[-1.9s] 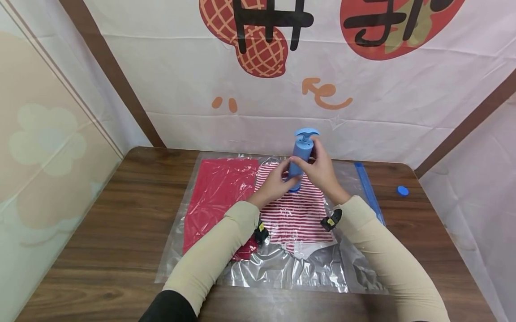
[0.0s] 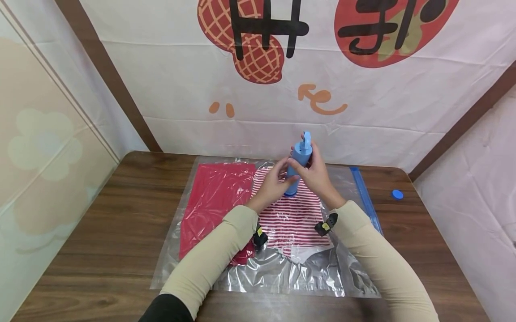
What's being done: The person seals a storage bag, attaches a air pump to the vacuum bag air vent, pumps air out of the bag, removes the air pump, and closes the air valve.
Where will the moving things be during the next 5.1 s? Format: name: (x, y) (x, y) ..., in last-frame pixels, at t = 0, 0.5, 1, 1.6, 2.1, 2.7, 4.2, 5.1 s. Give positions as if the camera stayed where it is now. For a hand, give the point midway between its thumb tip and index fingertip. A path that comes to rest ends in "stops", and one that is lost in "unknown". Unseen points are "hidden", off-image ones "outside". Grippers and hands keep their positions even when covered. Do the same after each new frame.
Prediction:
right hand: (285, 147) (287, 148) (291, 151) (288, 152) (285, 152) (293, 154) stops

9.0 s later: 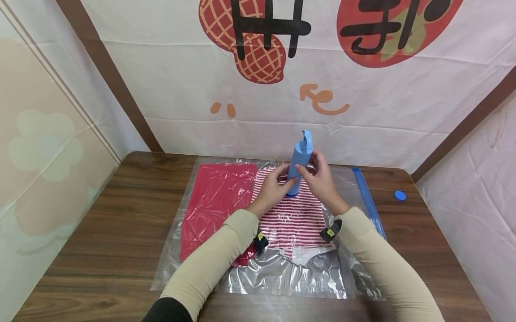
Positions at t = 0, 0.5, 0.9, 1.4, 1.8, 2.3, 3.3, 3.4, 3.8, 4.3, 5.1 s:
light blue hand air pump: (300, 163) (300, 163) (301, 161) (300, 161) (298, 164) (284, 157) (185, 163) (176, 170) (156, 188) (148, 194) (155, 194)
left hand: (285, 171) (286, 171) (286, 168) (285, 170) (285, 173) (270, 165) (173, 168) (164, 173) (141, 189) (134, 197) (137, 190)
right hand: (290, 157) (290, 154) (293, 151) (293, 150) (293, 149) (297, 169) (300, 215) stops

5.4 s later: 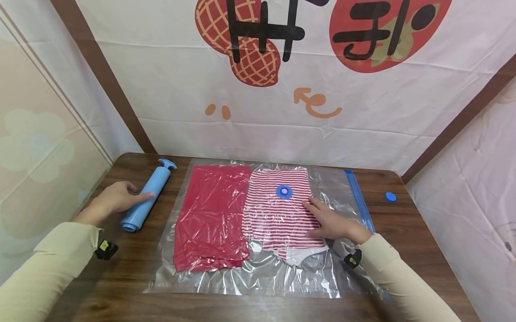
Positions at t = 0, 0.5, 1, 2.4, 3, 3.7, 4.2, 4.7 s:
round blue valve cap: (391, 197) (391, 197) (391, 197) (390, 197) (389, 198) (384, 191) (354, 180) (322, 181)
left hand: (131, 191) (156, 178) (205, 193) unknown
right hand: (293, 217) (299, 208) (329, 185) (379, 197) (379, 198) (374, 190) (342, 180) (309, 181)

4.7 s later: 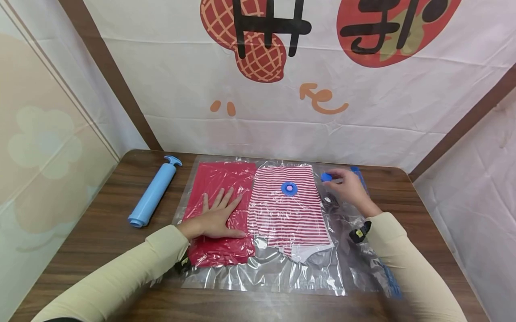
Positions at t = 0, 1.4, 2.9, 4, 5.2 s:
round blue valve cap: (327, 178) (290, 186) stops
right hand: (314, 178) (278, 186) stops

